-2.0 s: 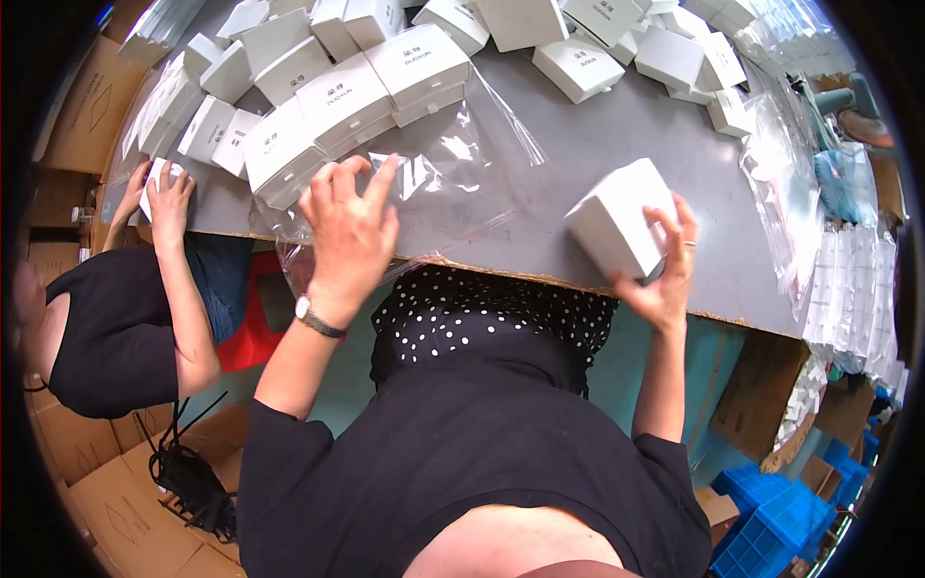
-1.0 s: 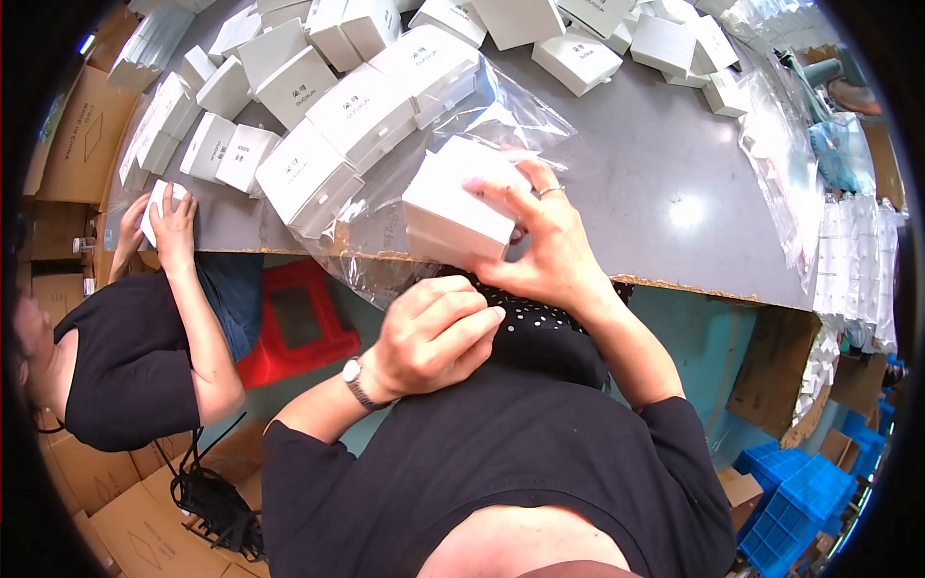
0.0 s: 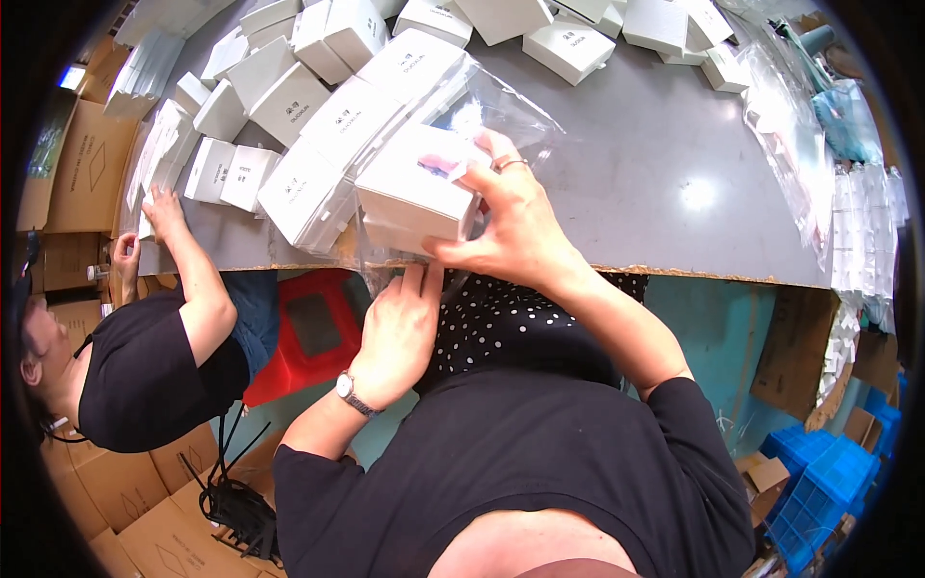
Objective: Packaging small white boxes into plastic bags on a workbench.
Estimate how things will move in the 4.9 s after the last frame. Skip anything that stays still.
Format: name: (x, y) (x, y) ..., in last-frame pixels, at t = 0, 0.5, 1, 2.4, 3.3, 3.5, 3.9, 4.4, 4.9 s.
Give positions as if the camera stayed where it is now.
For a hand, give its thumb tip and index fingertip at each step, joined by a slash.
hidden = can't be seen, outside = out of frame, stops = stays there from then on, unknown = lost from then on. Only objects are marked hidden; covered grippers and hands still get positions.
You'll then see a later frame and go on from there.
clear plastic bag: (412, 166) (418, 166) (456, 171) (415, 171) (423, 158) stops
pair of small white boxes: (422, 188) (469, 93) stops
pair of small white boxes: hidden hidden hidden (558, 244) (403, 155) stops
small white box: hidden hidden hidden (625, 28) (625, 28) (632, 35) (630, 119) (634, 88) (632, 199)
small white box: (318, 42) (318, 42) (318, 42) (318, 42) (318, 42) (330, 11) (340, 7) (478, 164) (573, 225)
left hand: (426, 313)/(431, 250) (420, 322)/(446, 275) (481, 80)/(481, 40) (415, 225)/(416, 204) (376, 172)/(356, 141) (366, 36)/(330, 9) (366, 36)/outside (399, 192)/(417, 117) (513, 250)/(507, 202)
right hand: (437, 240)/(427, 158) (488, 209)/(474, 190) (577, 61)/(593, 35) (586, 301)/(589, 217) (573, 112)/(577, 100) (636, 39)/(655, 16) (645, 156)/(655, 89) (656, 148)/(642, 77) (626, 282)/(646, 165)

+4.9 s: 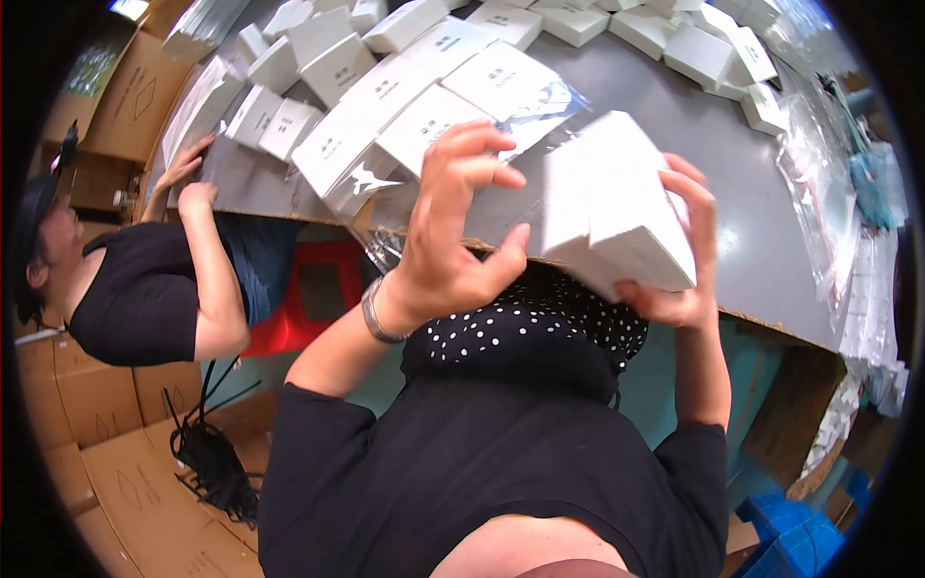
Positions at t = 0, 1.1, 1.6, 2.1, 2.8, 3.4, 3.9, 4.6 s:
clear plastic bag: (441, 130) (442, 145) (444, 151) (443, 144) (433, 151) (424, 143) (425, 151) (415, 160)
small white box: (639, 202) (462, 221) (454, 221) (436, 222) (425, 219) (412, 214) (387, 188) (358, 186)
small white box: (575, 217) (456, 278) hidden hidden hidden (446, 263) (422, 235) hidden
left hand: (514, 232)/(512, 179) (410, 264)/(394, 229) (412, 275)/(408, 289) (413, 275)/(413, 288) (418, 269)/(406, 289) (389, 266)/(382, 283) (402, 277)/(395, 294) (396, 276)/(389, 291)
right hand: (623, 285)/(657, 172) (493, 264)/(456, 203) (482, 262)/(453, 198) (454, 268)/(437, 197) (436, 264)/(455, 174) (446, 260)/(462, 189) (435, 233)/(465, 198) (410, 200)/(416, 166)

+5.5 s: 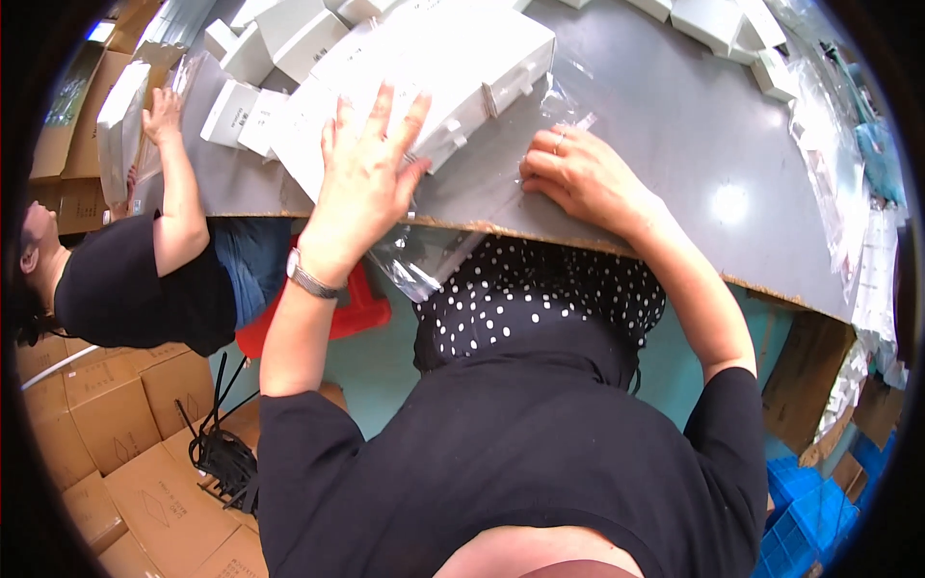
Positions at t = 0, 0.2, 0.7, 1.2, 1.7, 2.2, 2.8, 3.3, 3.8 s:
clear plastic bag: (441, 130) (459, 143) (591, 150) (616, 119) (650, 45) (629, 29) (652, 83) (686, 57) (617, 49)
row of stacked white boxes: (369, 58) (388, 59) (577, 51) (618, 21) (630, 16) (619, 101) hidden hidden (607, 123)
pair of small white boxes: (506, 46) (533, 63) (675, 151) (700, 115) (745, 100) (732, 80) (759, 141) (777, 122) (736, 85)
pair of small white boxes: (441, 94) (463, 101) (592, 135) (619, 93) (646, 63) (642, 41) (656, 97) (683, 69) (636, 58)
small white box: (340, 152) (345, 149) (474, 110) (525, 74) (494, 25) (511, 31) (502, 98) (522, 73) (494, 63)
small white box: hidden hidden hidden (533, 126) (527, 51) outside (520, 34) outside outside
left hand: (417, 158)/(430, 91) (421, 163)/(447, 101) (534, 179)/(607, 150) (485, 199)/(522, 174) outside outside outside outside outside
right hand: (531, 183)/(537, 174) (549, 200)/(549, 195) (633, 346)/(637, 340) (742, 231)/(732, 218) (836, 123)/(836, 112) unknown

